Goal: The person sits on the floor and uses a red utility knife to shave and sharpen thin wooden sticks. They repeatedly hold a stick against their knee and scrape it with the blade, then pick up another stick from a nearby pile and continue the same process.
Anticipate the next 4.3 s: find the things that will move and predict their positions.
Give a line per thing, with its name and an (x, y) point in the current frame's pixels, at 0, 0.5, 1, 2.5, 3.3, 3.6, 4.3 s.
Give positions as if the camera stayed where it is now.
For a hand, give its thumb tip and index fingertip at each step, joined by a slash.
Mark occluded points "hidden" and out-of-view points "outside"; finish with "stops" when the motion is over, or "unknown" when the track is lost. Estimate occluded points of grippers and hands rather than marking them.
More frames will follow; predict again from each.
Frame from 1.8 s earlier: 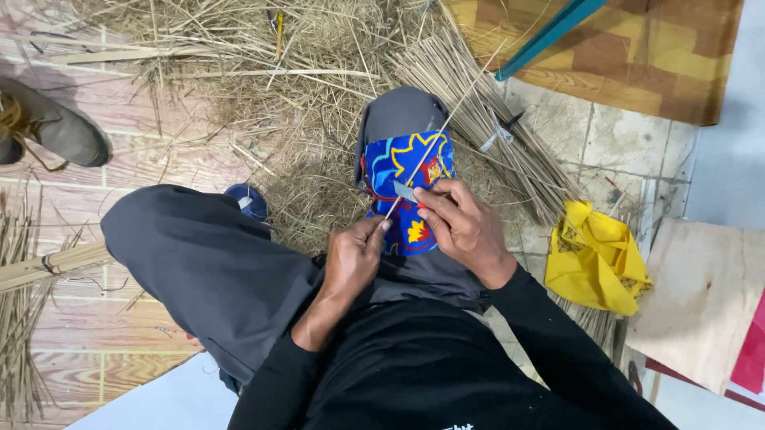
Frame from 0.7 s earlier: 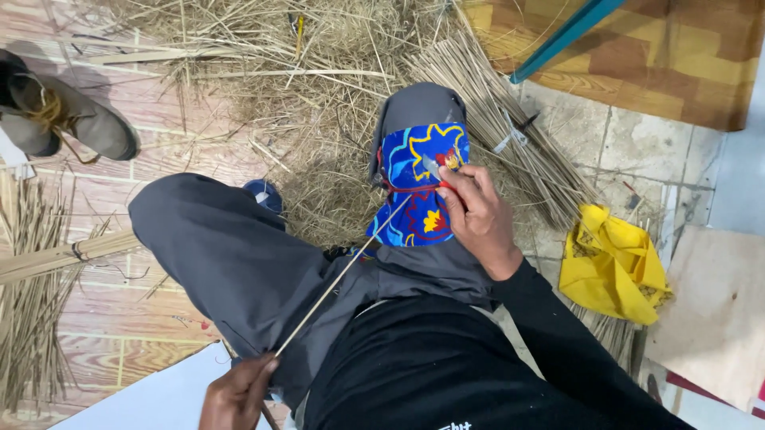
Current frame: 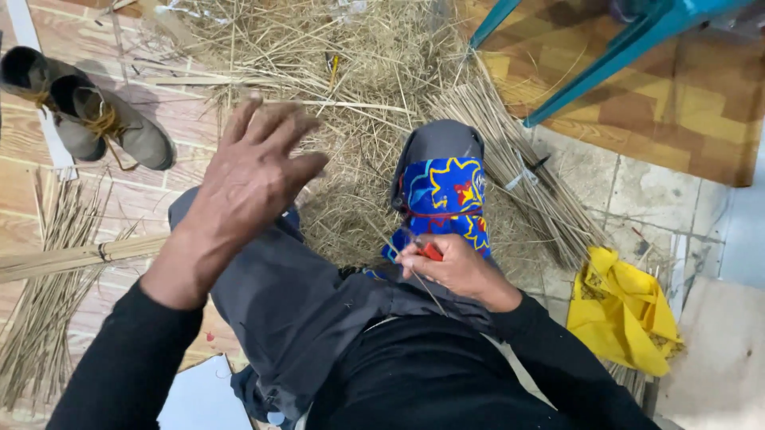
red utility knife: (430, 251) (427, 229) (459, 211) (445, 205) (459, 201) (483, 211) (418, 208)
thin wooden stick: (400, 254) (389, 139) (473, 122) (410, 211) (297, 281) (286, 178) (413, 119)
left hand: (310, 171)/(318, 163) (396, 183)/(401, 169) (409, 216)/(414, 211) (313, 327)/(316, 318) (214, 406)/(216, 396) (256, 362)/(264, 349) (376, 240)/(387, 231)
right hand: (409, 263)/(404, 263) (402, 223)/(401, 225) (449, 216)/(449, 196) (444, 214)/(443, 199) (456, 208)/(456, 192) (459, 207)/(457, 196) (387, 207)/(385, 204)

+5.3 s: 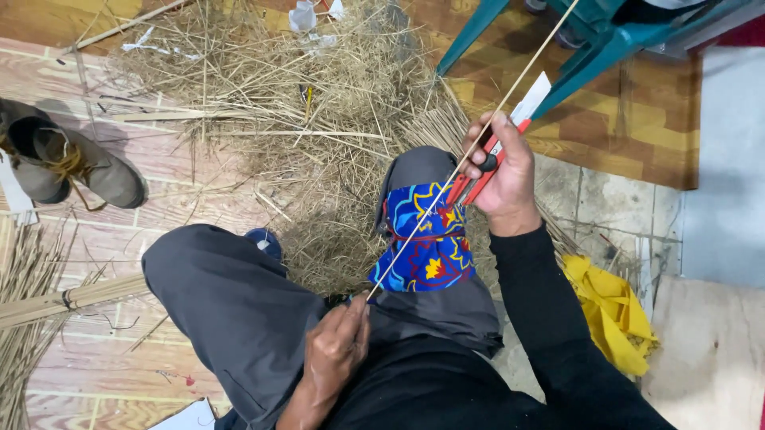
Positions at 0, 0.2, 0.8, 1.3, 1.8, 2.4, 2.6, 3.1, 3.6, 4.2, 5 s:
red utility knife: (495, 146) (491, 145) (430, 226) (428, 222) (431, 221) (434, 221) (439, 216) (445, 224) (429, 230) (429, 234) (436, 225)
thin wooden stick: (466, 156) (461, 155) (437, 169) (443, 157) (438, 175) (392, 248) (371, 283) (371, 190) (459, 156) (450, 167) (442, 181)
left hand: (362, 312)/(364, 294) (367, 314)/(369, 298) (406, 234)/(414, 238) (398, 244)/(406, 241) (365, 296)/(374, 287) (317, 382)/(318, 370) (288, 420)/(295, 410) (325, 323)/(332, 317) (413, 236)/(420, 239) (401, 251)/(407, 249) (372, 305)/(380, 298)
right hand: (500, 122)/(486, 120) (489, 124)/(482, 114) (431, 232)/(422, 218) (425, 229)/(421, 216) (429, 226)/(425, 214) (432, 223)/(432, 210) (437, 220)/(437, 205) (442, 229)/(441, 213) (428, 236)/(423, 224) (427, 236)/(422, 223) (435, 227)/(433, 213)

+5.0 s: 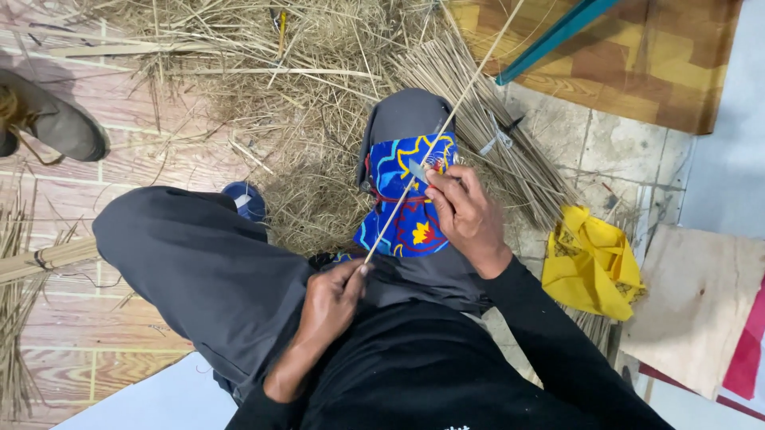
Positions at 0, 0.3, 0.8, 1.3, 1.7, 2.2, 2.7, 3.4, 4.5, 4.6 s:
red utility knife: (432, 188) (433, 186) (423, 190) (428, 186) (429, 187) (438, 181) (488, 183) (449, 174) (454, 168) (491, 149)
thin wooden stick: (439, 136) (423, 151) (418, 154) (415, 161) (428, 145) (383, 223) (323, 166) (428, 121) (416, 122) (402, 113)
left hand: (362, 274)/(371, 266) (351, 287)/(362, 293) (388, 205)/(398, 211) (376, 240)/(385, 244) (384, 229)/(395, 236) (308, 350)/(322, 356) (292, 318)/(306, 311) (361, 266)/(374, 264) (357, 265)/(369, 259) (349, 262)/(359, 253)
right hand: (430, 191)/(428, 175) (432, 190)/(430, 174) (423, 197)/(417, 182) (426, 191)/(422, 176) (428, 192)/(423, 179) (437, 185)/(439, 168) (464, 178)/(454, 161) (426, 156)/(407, 148) (431, 147)/(429, 155) (470, 126)/(465, 138)

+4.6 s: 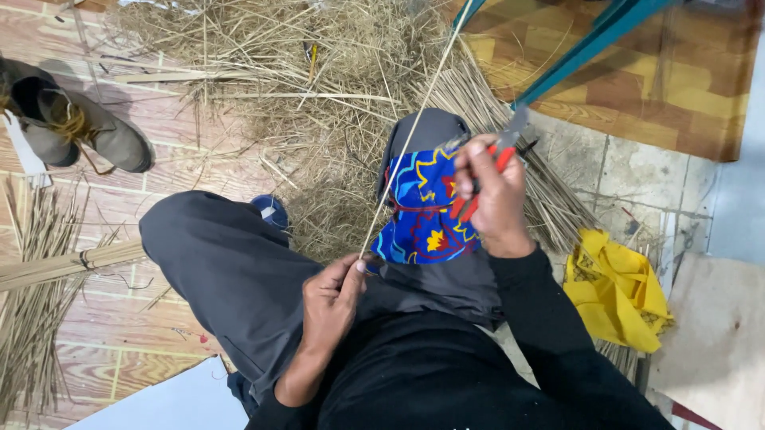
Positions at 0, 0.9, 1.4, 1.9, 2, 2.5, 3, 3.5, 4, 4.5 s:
red utility knife: (496, 161) (433, 204) (432, 204) (441, 198) (440, 200) (439, 201) (441, 200) (444, 202) (453, 199) (485, 196)
thin wooden stick: (414, 129) (452, 128) (454, 131) (452, 144) (451, 144) (451, 148) (414, 203) (399, 220) (351, 282) (291, 182)
left hand: (360, 266)/(371, 258) (403, 214)/(404, 210) (409, 210)/(412, 209) (396, 231)/(397, 228) (395, 229)/(397, 226) (394, 232)/(395, 231) (362, 275)/(364, 272) (317, 327)/(319, 320) (273, 384)/(273, 371) (260, 355)/(258, 345)
right hand: (476, 140)/(472, 151) (432, 212)/(426, 195) (432, 209)/(424, 196) (439, 203)/(433, 186) (437, 206)/(430, 190) (436, 208)/(430, 193) (440, 206)/(436, 189) (443, 206)/(443, 191) (449, 203)/(450, 187) (475, 197)/(476, 179)

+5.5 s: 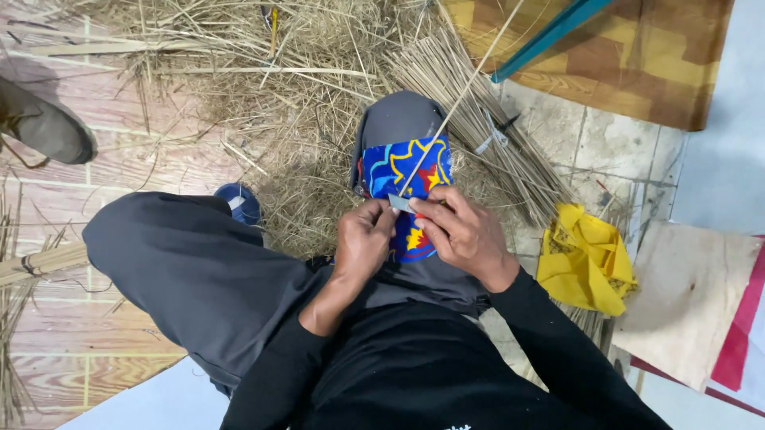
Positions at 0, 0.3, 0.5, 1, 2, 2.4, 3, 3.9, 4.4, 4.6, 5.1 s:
red utility knife: (418, 214) (418, 213) (417, 213) (419, 205) (427, 198) (428, 200) (429, 200) (439, 187) (387, 184) (328, 188) (335, 195)
thin wooden stick: (446, 122) (444, 124) (441, 127) (436, 135) (440, 147) (429, 160) (396, 204) (329, 287) (188, 127) (216, 99) (263, 82)
left hand: (394, 211)/(400, 225) (395, 211)/(398, 224) (394, 210)/(399, 225) (377, 235)/(383, 242) (362, 244)/(368, 250) (351, 271)/(357, 272) (313, 322)/(325, 323) (234, 420)/(243, 417) (225, 230)/(225, 213) (242, 143)/(245, 130) (281, 124)/(281, 115)
right hand: (420, 219)/(412, 203) (418, 218)/(407, 203) (416, 219)/(405, 203) (416, 210)/(408, 194) (425, 201)/(420, 185) (425, 204)/(419, 187) (430, 203)/(429, 188) (438, 193)/(438, 174) (359, 192)/(365, 198) (306, 198)/(316, 209) (305, 190)/(313, 202)

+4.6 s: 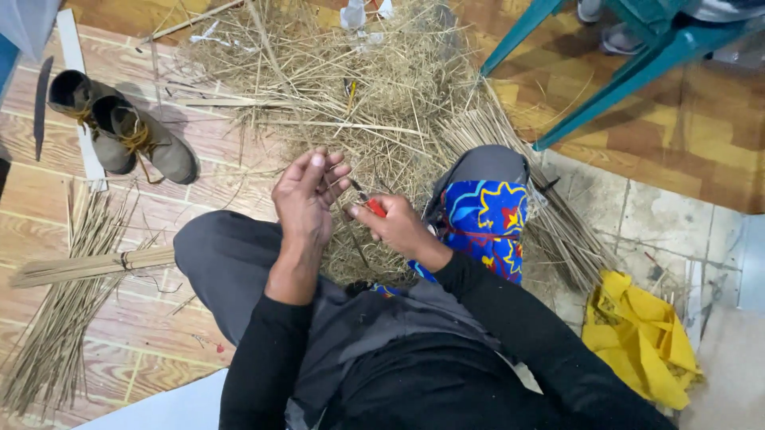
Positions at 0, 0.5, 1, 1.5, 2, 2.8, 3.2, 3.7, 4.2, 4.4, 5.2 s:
red utility knife: (374, 207) (379, 216) (373, 228) (377, 221) (375, 213) (494, 225) (494, 225) (489, 226) (466, 219) stops
thin wooden stick: (301, 125) (338, 119) (313, 123) (320, 119) (110, 154) (498, 138) (500, 162) (497, 155) (490, 158) (490, 161) (472, 182)
left hand: (313, 160)/(317, 151) (345, 153)/(346, 147) (318, 140)/(322, 135) (328, 142)/(320, 130) (191, 177)/(196, 185) (413, 219)/(420, 225) (427, 224)/(431, 230) (429, 226)/(430, 228) (436, 222)/(437, 224) (434, 224)/(437, 229) (415, 248)/(416, 249)
right hand: (355, 212)/(362, 223) (355, 208)/(360, 220) (351, 224)/(357, 229) (354, 219)/(359, 225) (369, 217)/(361, 206) (475, 223)/(481, 201) (485, 224)/(483, 206) (479, 222)/(480, 202) (465, 225)/(460, 208) stops

